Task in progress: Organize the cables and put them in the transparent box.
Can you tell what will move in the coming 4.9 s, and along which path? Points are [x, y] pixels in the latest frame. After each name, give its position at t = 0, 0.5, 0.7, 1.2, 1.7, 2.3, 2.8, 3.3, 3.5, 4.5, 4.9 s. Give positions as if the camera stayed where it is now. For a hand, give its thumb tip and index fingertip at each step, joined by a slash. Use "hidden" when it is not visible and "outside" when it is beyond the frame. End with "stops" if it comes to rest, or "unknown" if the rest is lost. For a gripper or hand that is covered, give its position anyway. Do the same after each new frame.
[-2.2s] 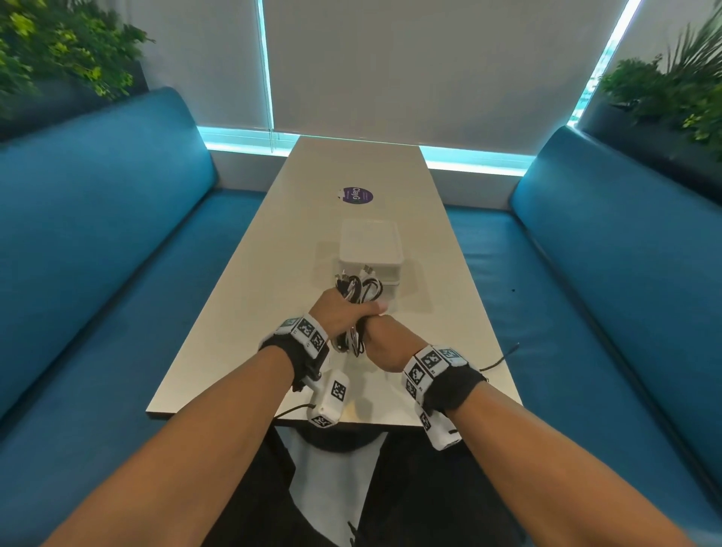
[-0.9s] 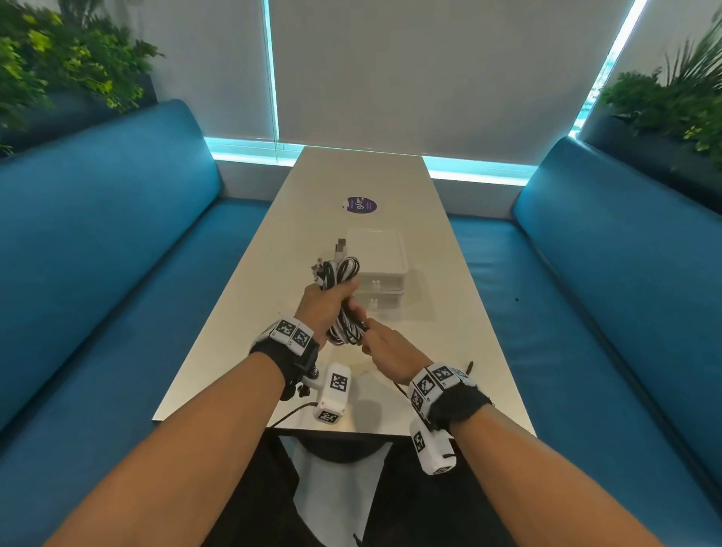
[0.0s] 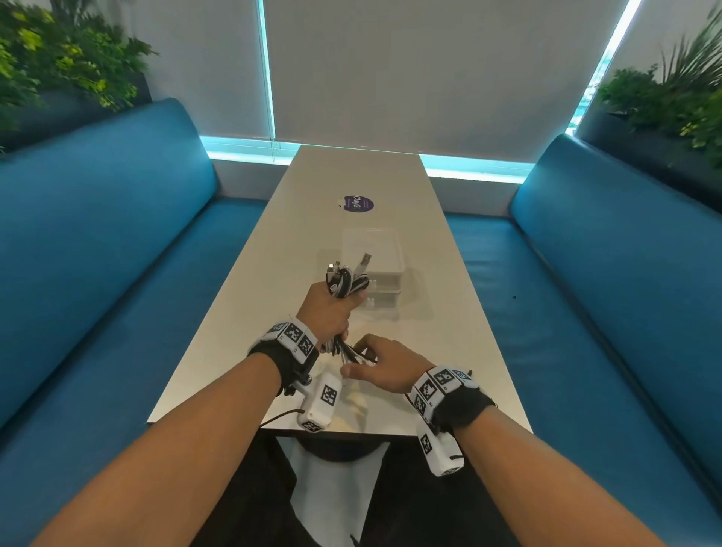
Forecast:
bundle of black and white cables: [344, 305] [348, 301] [352, 302] [356, 319] [350, 323] [353, 325] [367, 329] [389, 365] [390, 378] [372, 337] [369, 347]
left hand: [364, 293]/[359, 302] [364, 297]/[358, 304] [367, 304]/[366, 303] [367, 340]/[362, 337] [351, 333]/[353, 334] [367, 331]/[369, 331] [370, 344]/[368, 326] [377, 353]/[386, 342] [379, 366]/[381, 358] [354, 343]/[361, 343] [352, 333]/[361, 328]
right hand: [343, 365]/[357, 355] [341, 351]/[349, 332] [342, 365]/[358, 366] [373, 329]/[372, 341] [380, 329]/[378, 334] [380, 330]/[379, 332] [383, 338]/[389, 327] [370, 363]/[377, 329] [366, 386]/[370, 322] [374, 360]/[371, 343] [350, 374]/[364, 363]

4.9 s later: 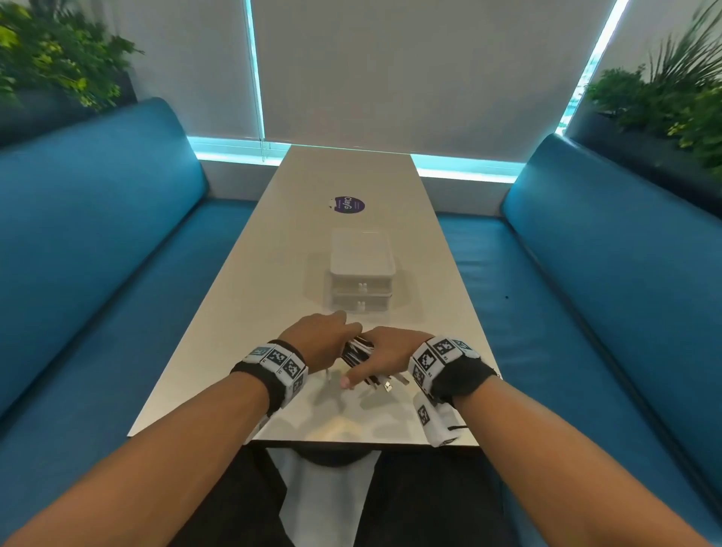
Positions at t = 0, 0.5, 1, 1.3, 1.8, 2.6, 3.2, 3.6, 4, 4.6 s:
bundle of black and white cables: [359, 353] [353, 346] [367, 359] [359, 344] [353, 348] [354, 272] [353, 293] stops
clear plastic drawer: [361, 303] [361, 303] [361, 303] [361, 303] [361, 303] [361, 303] [355, 333] [354, 354] [356, 356] [346, 384]
left hand: [342, 338]/[351, 334] [344, 369]/[351, 350] [345, 350]/[353, 343] [338, 349]/[344, 334] [334, 352]/[335, 353] [334, 331]/[337, 332] [365, 336]/[349, 363] [354, 341]/[339, 362] [334, 338]/[327, 343] [329, 335]/[324, 275]
right hand: [339, 383]/[354, 370] [354, 366]/[358, 356] [351, 385]/[366, 377] [350, 371]/[352, 362] [355, 356]/[363, 350] [372, 287]/[362, 275] [370, 310]/[365, 301] [370, 312]/[367, 303] stops

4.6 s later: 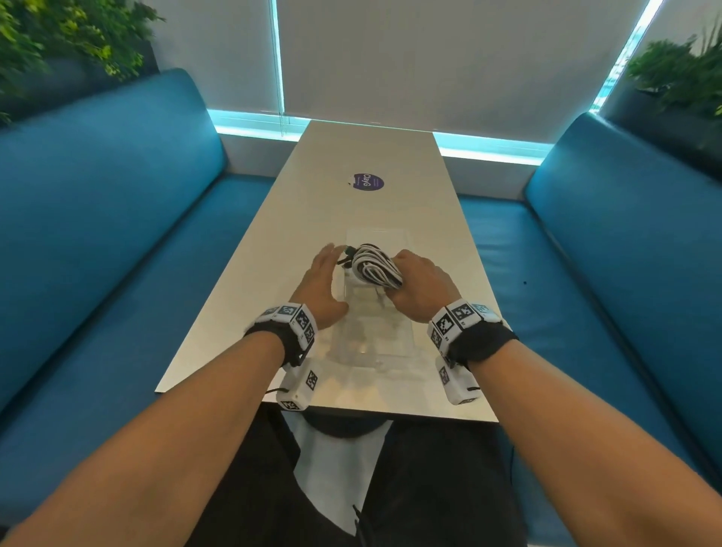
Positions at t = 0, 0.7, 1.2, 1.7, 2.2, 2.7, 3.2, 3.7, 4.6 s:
bundle of black and white cables: [373, 266] [389, 336] [381, 320] [375, 317] [368, 313] [363, 306] [360, 310] [369, 319] [371, 316]
transparent drawer box with white top: [378, 253] [381, 267] [380, 268] [376, 262] stops
left hand: [347, 307]/[343, 248] [351, 323]/[350, 256] [353, 323]/[351, 255] [355, 322]/[359, 257] [352, 320]/[358, 257] [363, 314]/[361, 255] [351, 325]/[359, 255] [355, 321]/[359, 254] [357, 308]/[358, 254]
right hand: [385, 286]/[385, 281] [415, 345]/[412, 334] [384, 320]/[408, 328] [368, 330]/[386, 340] [366, 319]/[382, 328] [363, 321]/[366, 318] [358, 322]/[363, 312] [360, 319]/[371, 312] [382, 305]/[386, 309]

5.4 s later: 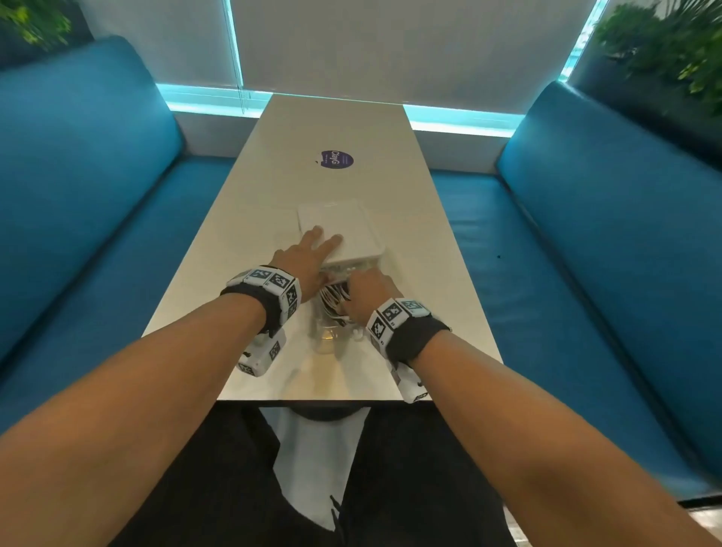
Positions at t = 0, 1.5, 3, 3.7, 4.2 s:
clear plastic drawer: [342, 317] [336, 312] [330, 302] [324, 296] [331, 291]
right hand: [342, 298]/[353, 290] [362, 299]/[382, 305] [361, 291]/[375, 305] [343, 296]/[376, 286] [364, 305]/[375, 287]

